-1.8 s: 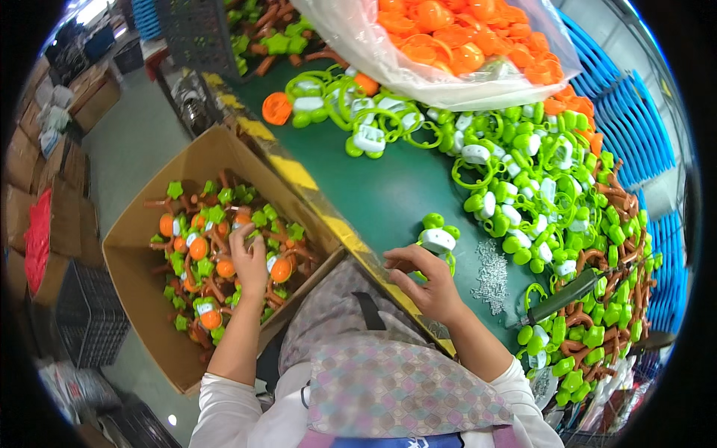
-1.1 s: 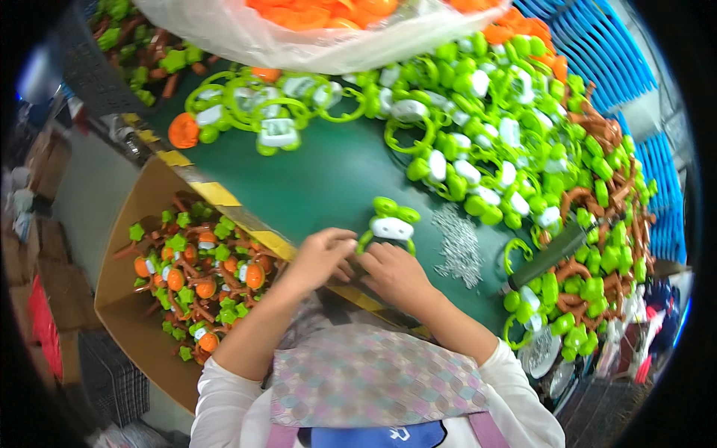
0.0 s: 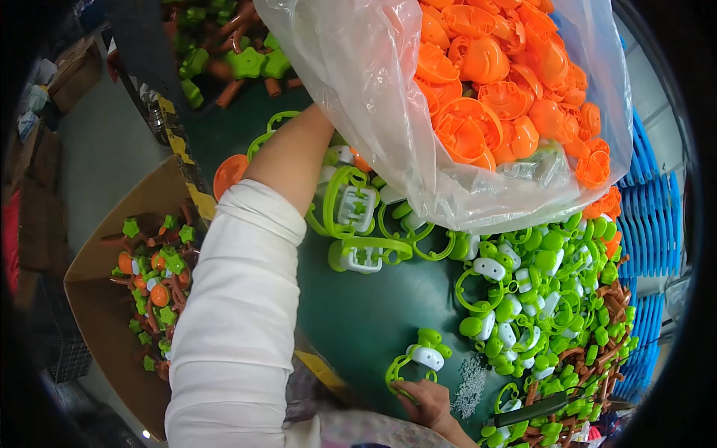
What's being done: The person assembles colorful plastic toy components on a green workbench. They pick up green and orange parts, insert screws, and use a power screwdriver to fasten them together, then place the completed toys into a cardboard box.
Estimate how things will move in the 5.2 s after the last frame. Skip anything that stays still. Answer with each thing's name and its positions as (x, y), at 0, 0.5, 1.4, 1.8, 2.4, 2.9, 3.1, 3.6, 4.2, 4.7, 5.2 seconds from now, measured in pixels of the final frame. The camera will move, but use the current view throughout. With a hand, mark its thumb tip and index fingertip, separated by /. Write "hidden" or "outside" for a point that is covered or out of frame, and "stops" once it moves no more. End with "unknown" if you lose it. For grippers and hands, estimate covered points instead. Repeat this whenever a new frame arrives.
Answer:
green ring with white face piece: (421, 362) (421, 359) (418, 356) (427, 358) (409, 345) (400, 350) (402, 350) (432, 364) stops
brown branch with green star: hidden hidden (351, 365) (366, 352) (355, 348) (348, 349) (350, 349) (377, 371) stops
brown branch with green star: hidden hidden hidden hidden (625, 319) (618, 268) (632, 282) (521, 427) outside outside (450, 444)
left hand: (372, 100)/(368, 92) (323, 74)/(319, 62) (345, 366)/(343, 348) (372, 371)/(385, 362) (376, 378)/(395, 374) (375, 389)/(386, 380) (374, 391)/(387, 381) (489, 387)/(510, 347) (445, 436)/(464, 418) (449, 437)/(471, 427) (439, 434)/(465, 426)
right hand: (395, 394)/(393, 384) (394, 391)/(394, 381) (386, 385)/(397, 366) (404, 394)/(407, 381) (463, 366)/(474, 362) (596, 269)/(606, 263) (619, 275)/(627, 272) (483, 417)/(476, 424) (452, 428)/(440, 394) (432, 447)/(415, 423) (415, 436)/(393, 437)

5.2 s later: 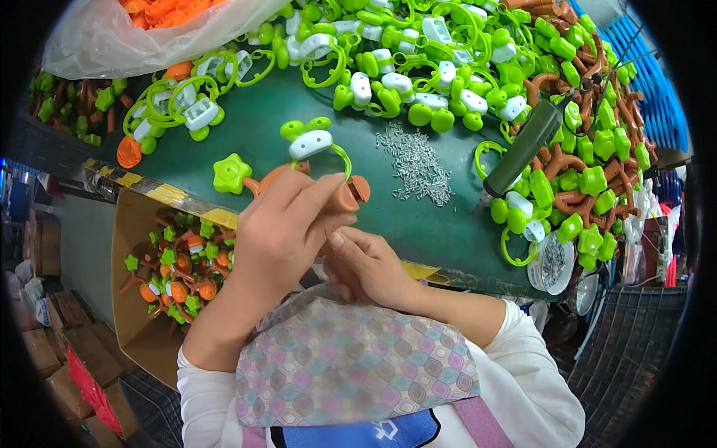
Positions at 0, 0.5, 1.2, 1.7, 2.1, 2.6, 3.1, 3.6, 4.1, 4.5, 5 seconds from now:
brown branch with green star: (342, 213) (323, 220) (369, 227) (375, 235) (381, 234) (379, 234) (380, 235) (378, 235) (376, 236) (388, 233) (382, 236)
green power screwdriver: (522, 150) (522, 150) (522, 150) (522, 150) (518, 144) (465, 217) (480, 227) (481, 298) (553, 230) (535, 185) (520, 176)
left hand: (341, 214)/(339, 176) (309, 191)/(306, 158) (338, 246)/(341, 231) (352, 248)/(354, 236) (354, 243)/(360, 225) (357, 243)/(364, 226) (360, 240)/(364, 227) (359, 236)/(361, 222) (352, 247)/(354, 213) (354, 234)/(338, 213) (348, 229)/(332, 203)
right hand: (334, 236)/(321, 254) (336, 253)/(315, 211) (382, 252)/(381, 217) (373, 256)/(385, 231) (504, 148)/(515, 140) (450, 263)/(400, 187) (515, 304)/(429, 187) (436, 338)/(414, 278) (580, 244)/(542, 173) (539, 174)/(568, 169) (400, 249)/(361, 213)

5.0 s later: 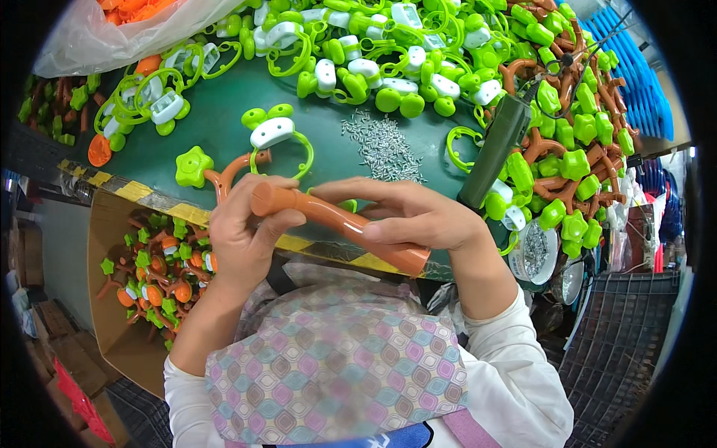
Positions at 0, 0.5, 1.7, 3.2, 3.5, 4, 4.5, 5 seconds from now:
brown branch with green star: (339, 221) (347, 216) (352, 217) (343, 225) (332, 261) (334, 248) (334, 288) (340, 302)
green power screwdriver: (494, 152) (494, 152) (424, 224) (503, 162) stops
left hand: (307, 217)/(290, 189) (306, 239)/(300, 220) (338, 234)/(340, 221) (322, 174)/(320, 157) (319, 188)/(322, 171) (325, 201)/(316, 168) (324, 310)/(336, 275) (333, 320)/(337, 288)
right hand: (362, 235)/(321, 199) (424, 186)/(456, 152) (358, 235)/(338, 187) (330, 228)/(307, 197) (360, 278)/(290, 237) (347, 237)/(330, 198) (344, 285)/(337, 306) (351, 303)/(338, 314)

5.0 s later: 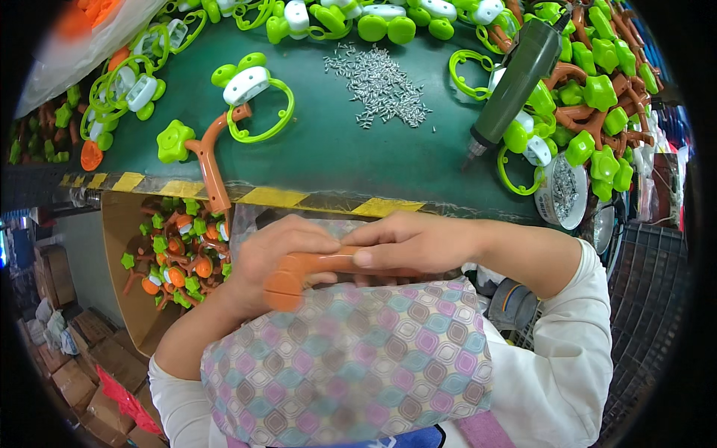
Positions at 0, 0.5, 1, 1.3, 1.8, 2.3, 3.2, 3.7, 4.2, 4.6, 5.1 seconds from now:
green ring with white face piece: (252, 95) (252, 95) (252, 95) (249, 94) (233, 109) (233, 100) (213, 87) (218, 95) (222, 94) (208, 96) (216, 105)
brown branch with green star: (204, 149) (204, 149) (204, 149) (204, 149) (204, 149) (187, 153) (175, 148) (170, 144) (169, 127) (161, 140) (172, 153)
brown branch with green star: (339, 261) (351, 192) (371, 176) (379, 111) (309, 83) (292, 86) (256, 94) (256, 94) (270, 84) (246, 71) (258, 76)
orange half-shell: hidden hidden hidden hidden hidden hidden (194, 116) (251, 173) (230, 145) (240, 156) (231, 130)
left hand: (335, 281)/(334, 246) (286, 198)/(291, 163) (308, 205)/(300, 176) (272, 148)/(265, 130) (253, 155)/(245, 147) (262, 153)/(255, 138) (214, 151)/(210, 133) (223, 147)/(218, 135) (227, 172)/(226, 161) (221, 166)/(228, 148) (223, 150)/(224, 126)
right hand: (349, 262)/(341, 274) (386, 231)/(367, 182) (370, 205)/(371, 154) (373, 132)/(380, 109) (302, 99)/(309, 99) (294, 69)/(301, 53) (220, 98)/(206, 97) (283, 184)/(267, 171) (259, 153)/(245, 143) (259, 139)/(212, 124) (265, 159)/(227, 142)

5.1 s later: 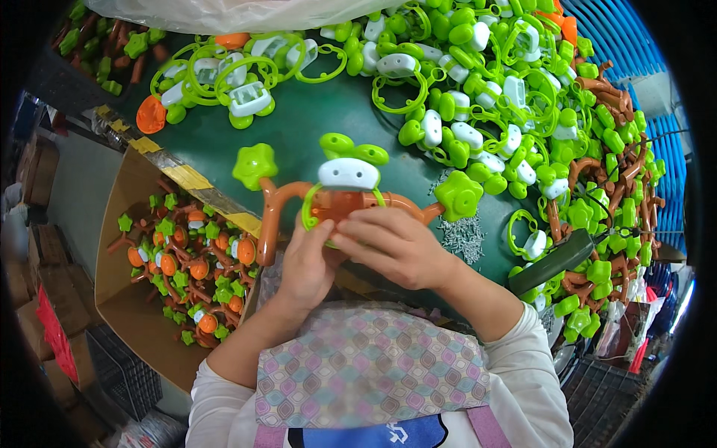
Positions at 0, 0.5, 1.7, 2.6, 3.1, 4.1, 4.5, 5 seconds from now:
green ring with white face piece: (347, 186) (325, 162) (330, 177) (330, 166) (345, 167) (343, 166) (349, 168) (367, 173)
brown branch with green star: (273, 196) (249, 166) (258, 180) (250, 182) (259, 188) (251, 179) (258, 181) (293, 132)
brown branch with green star: (423, 214) (392, 242) (406, 200) (407, 175) (403, 216) (395, 228) (360, 271) (380, 278)
orange half-shell: (342, 209) (316, 190) (322, 198) (318, 192) (320, 200) hidden hidden hidden
orange half-shell with smile: hidden hidden hidden (368, 190) (354, 205) (330, 203) (341, 209) (345, 203)
left hand: (326, 221)/(326, 192) (324, 201)/(310, 174) (325, 214)/(312, 174) (325, 211)/(310, 175) (341, 223)/(319, 178) (324, 219)/(311, 176) (312, 207)/(318, 175) (338, 188)/(343, 166)
right hand: (365, 253)/(345, 227) (327, 188)/(329, 151) outside (369, 232)/(374, 165) (339, 244)/(363, 163) (347, 239)/(331, 184) (362, 247)/(345, 195) (387, 233)/(335, 170)

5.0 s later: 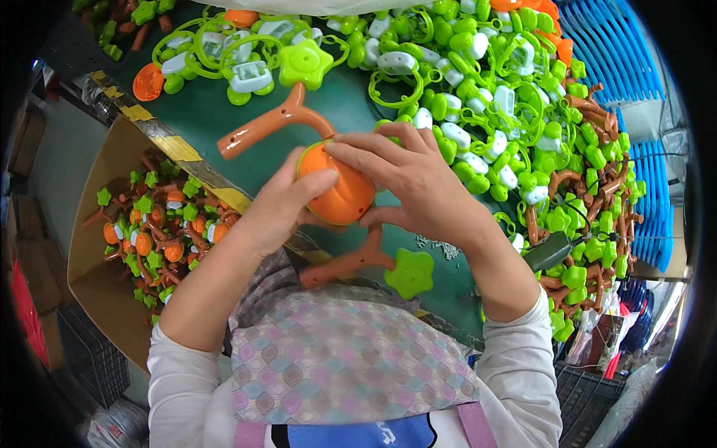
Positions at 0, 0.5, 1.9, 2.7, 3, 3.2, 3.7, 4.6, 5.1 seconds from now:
green ring with white face piece: (361, 157) (390, 209) (381, 190) (376, 197) (379, 200) (378, 201) (374, 202) (382, 201) (376, 191)
brown branch with green star: (291, 111) (339, 134) (341, 133) (340, 133) (342, 137) (339, 137) (330, 141) (338, 140) (334, 129)
brown branch with green star: (369, 256) (372, 283) (368, 266) (370, 267) (375, 270) (375, 269) (373, 269) (368, 273) (364, 263)
green power screwdriver: (544, 253) (544, 253) (544, 253) (544, 253) (550, 265) (534, 231) (504, 222) (490, 270) (548, 239)
orange half-shell with smile: (336, 185) (355, 213) (352, 199) (351, 202) (354, 207) (353, 208) (350, 210) (355, 209) (349, 196)
left hand: (332, 167)/(335, 150) (363, 195)/(361, 178) (358, 187)/(350, 174) (358, 193)/(348, 177) (360, 198)/(350, 179) (358, 199)/(350, 180) (356, 203)/(345, 182) (364, 203)/(354, 185) (358, 188)/(344, 171)
right hand: (373, 219)/(331, 149) (378, 238)/(350, 173) (369, 232)/(372, 223) (542, 284)/(560, 276) (547, 271)/(558, 252) (549, 226)/(562, 192) (497, 193)/(521, 170) (446, 312)/(419, 239) (565, 274)/(552, 186)

